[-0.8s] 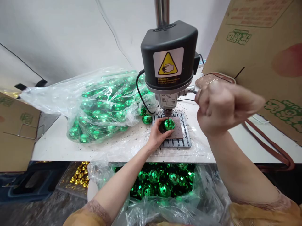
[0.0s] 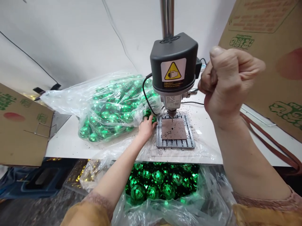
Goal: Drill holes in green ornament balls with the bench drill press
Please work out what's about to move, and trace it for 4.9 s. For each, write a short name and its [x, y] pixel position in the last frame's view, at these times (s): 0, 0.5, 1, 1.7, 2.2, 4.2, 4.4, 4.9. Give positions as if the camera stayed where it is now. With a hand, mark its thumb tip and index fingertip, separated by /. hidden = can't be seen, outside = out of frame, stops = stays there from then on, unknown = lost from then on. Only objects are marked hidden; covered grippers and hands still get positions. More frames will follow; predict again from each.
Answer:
green faceted ornament ball: [148, 114] [164, 128] [169, 124] [171, 124] [174, 125] [173, 125] [171, 127] hidden
drill press feed lever: [198, 90] [200, 90] [202, 90] [200, 84] [199, 84] [196, 94] [198, 89] [198, 90]
left hand: [155, 121]/[154, 116] [166, 130]/[161, 121] [171, 127]/[167, 120] [173, 126]/[168, 119] [177, 129]/[172, 120] [177, 129]/[172, 120] [174, 132]/[168, 125] [153, 124]/[154, 119]
right hand: [210, 49]/[214, 82] [217, 44]/[216, 83] [213, 48]/[216, 85] [206, 27]/[215, 59] [207, 25]/[215, 57] [206, 94]/[212, 116] [209, 55]/[213, 86] [210, 47]/[214, 82]

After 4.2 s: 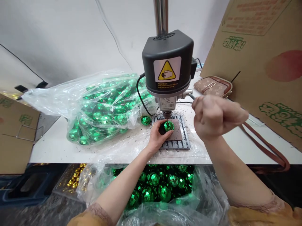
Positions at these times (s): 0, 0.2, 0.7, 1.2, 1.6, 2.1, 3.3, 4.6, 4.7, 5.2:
green faceted ornament ball: [146, 120] [146, 120] [147, 120] [149, 126] [159, 126] [159, 123] [169, 126] [169, 127] [169, 127] hidden
left hand: [173, 130]/[167, 121] [170, 134]/[164, 126] [148, 125]/[149, 120] [153, 129]/[149, 120] [160, 124]/[156, 119] [161, 124]/[155, 117] [173, 131]/[167, 121] [173, 131]/[167, 121] [173, 131]/[167, 121] [160, 179]/[156, 167]
right hand: [202, 96]/[208, 119] [206, 55]/[210, 88] [206, 46]/[210, 83] [212, 50]/[211, 88] [212, 49]/[211, 89] [222, 50]/[204, 85] [213, 67]/[212, 101] [200, 108]/[210, 125] unknown

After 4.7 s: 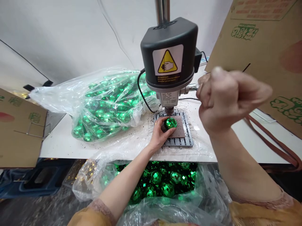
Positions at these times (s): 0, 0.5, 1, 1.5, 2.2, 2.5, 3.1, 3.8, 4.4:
green faceted ornament ball: hidden hidden hidden hidden [143, 117] [149, 124] [157, 124] [165, 121] [171, 124]
drill press feed lever: [196, 92] [195, 86] [196, 86] [197, 86] stops
left hand: [175, 128]/[169, 118] [162, 176]/[157, 164] [132, 110]/[137, 109] [138, 107]/[138, 102] [147, 121]/[143, 110] [146, 119]/[147, 116] [156, 120]/[156, 116] [167, 123]/[163, 114] [174, 128]/[168, 117]

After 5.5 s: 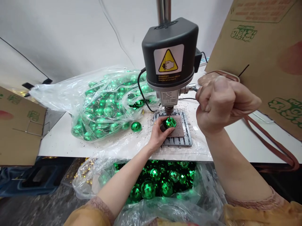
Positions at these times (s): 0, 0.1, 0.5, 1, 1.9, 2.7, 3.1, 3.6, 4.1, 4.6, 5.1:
green faceted ornament ball: [170, 123] [170, 123] [170, 123] [171, 123] [152, 134] [141, 142] [133, 147] [132, 153] [134, 164] [135, 166] [131, 169]
right hand: [221, 80]/[216, 112] [219, 81]/[217, 111] [207, 97]/[220, 115] [214, 65]/[214, 98] [214, 27]/[224, 60] [214, 22]/[213, 64] [216, 25]/[213, 64] [215, 26]/[213, 64] [218, 22]/[221, 63] [221, 20]/[222, 63] [220, 18]/[223, 60]

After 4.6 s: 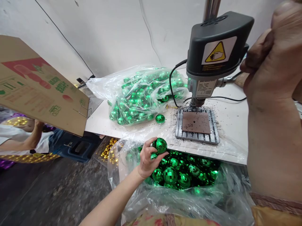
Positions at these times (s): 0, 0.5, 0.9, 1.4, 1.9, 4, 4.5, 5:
green faceted ornament ball: [160, 146] [155, 150] hidden hidden hidden hidden hidden hidden
green faceted ornament ball: [160, 119] [160, 119] [160, 119] [165, 114] [189, 115] [196, 117] [191, 117] hidden
drill press feed lever: [235, 77] [237, 75] [236, 76] [239, 72] [243, 70] [236, 81] [242, 71] [242, 71]
left hand: [166, 152]/[157, 152] [161, 153]/[159, 147] [152, 147]/[150, 146] [168, 117]/[167, 110] [193, 114]/[186, 110] [200, 121]/[194, 112] [198, 121]/[189, 114] [172, 162]/[172, 157]
right hand: [283, 5]/[277, 47] [283, 3]/[278, 45] [283, 3]/[273, 46] [285, 0]/[273, 48] [281, 4]/[268, 47] [248, 89]/[256, 110] [277, 10]/[264, 60] [286, 11]/[263, 62]

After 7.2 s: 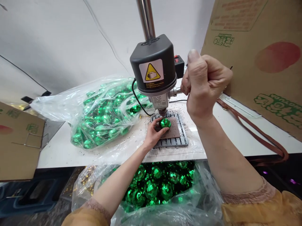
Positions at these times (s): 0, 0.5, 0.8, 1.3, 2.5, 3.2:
green faceted ornament ball: [165, 124] [166, 125] [166, 125] [166, 125] [138, 167] hidden
left hand: [169, 127]/[163, 118] [170, 129]/[164, 120] [170, 129]/[164, 120] [170, 129]/[164, 120] [145, 168]/[146, 159] [138, 112]/[139, 107]
right hand: [193, 47]/[192, 85] [194, 72]/[193, 101] [194, 83]/[196, 108] [190, 94]/[199, 114] [189, 44]/[190, 79] [191, 44]/[189, 81]

